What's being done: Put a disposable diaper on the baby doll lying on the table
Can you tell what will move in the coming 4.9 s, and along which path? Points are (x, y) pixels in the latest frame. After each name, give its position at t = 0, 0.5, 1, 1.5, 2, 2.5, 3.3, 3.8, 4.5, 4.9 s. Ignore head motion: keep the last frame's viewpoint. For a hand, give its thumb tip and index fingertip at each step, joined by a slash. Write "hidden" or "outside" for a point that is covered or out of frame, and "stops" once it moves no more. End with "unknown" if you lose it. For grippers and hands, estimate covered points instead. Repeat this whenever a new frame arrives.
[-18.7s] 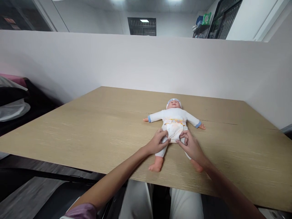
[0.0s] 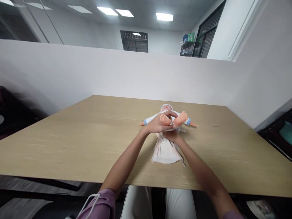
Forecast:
baby doll in white outfit: (167, 118) (166, 117) (168, 121) (169, 127) stops
white disposable diaper: hidden hidden (168, 148) (169, 149) (169, 149) (170, 148) (167, 129) (167, 132) (168, 135) (167, 135)
left hand: (176, 128)/(178, 118) (176, 127)/(179, 119) (177, 137)/(180, 128) (158, 152)/(163, 144) (150, 156)/(161, 150) (166, 161)/(163, 146) (165, 119)/(165, 121) (162, 120)/(158, 125) (178, 132)/(175, 125) (177, 133)/(175, 125)

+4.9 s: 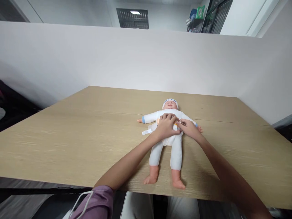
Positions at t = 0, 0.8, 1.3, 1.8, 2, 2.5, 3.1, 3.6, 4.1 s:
left hand: (180, 131)/(179, 122) (153, 127)/(152, 123) (148, 129)/(145, 131) (163, 118)/(164, 124) (159, 120)/(161, 120) (159, 128)/(157, 129) (168, 144)/(160, 145) (166, 144)/(164, 144) (166, 143)/(161, 139)
right hand: (177, 121)/(182, 127) (179, 134)/(175, 124) (160, 124)/(166, 123) (161, 125)/(165, 124) (164, 121)/(166, 124) (167, 128)/(168, 127) (172, 145)/(173, 147) (170, 148)/(171, 144) (171, 144)/(175, 141)

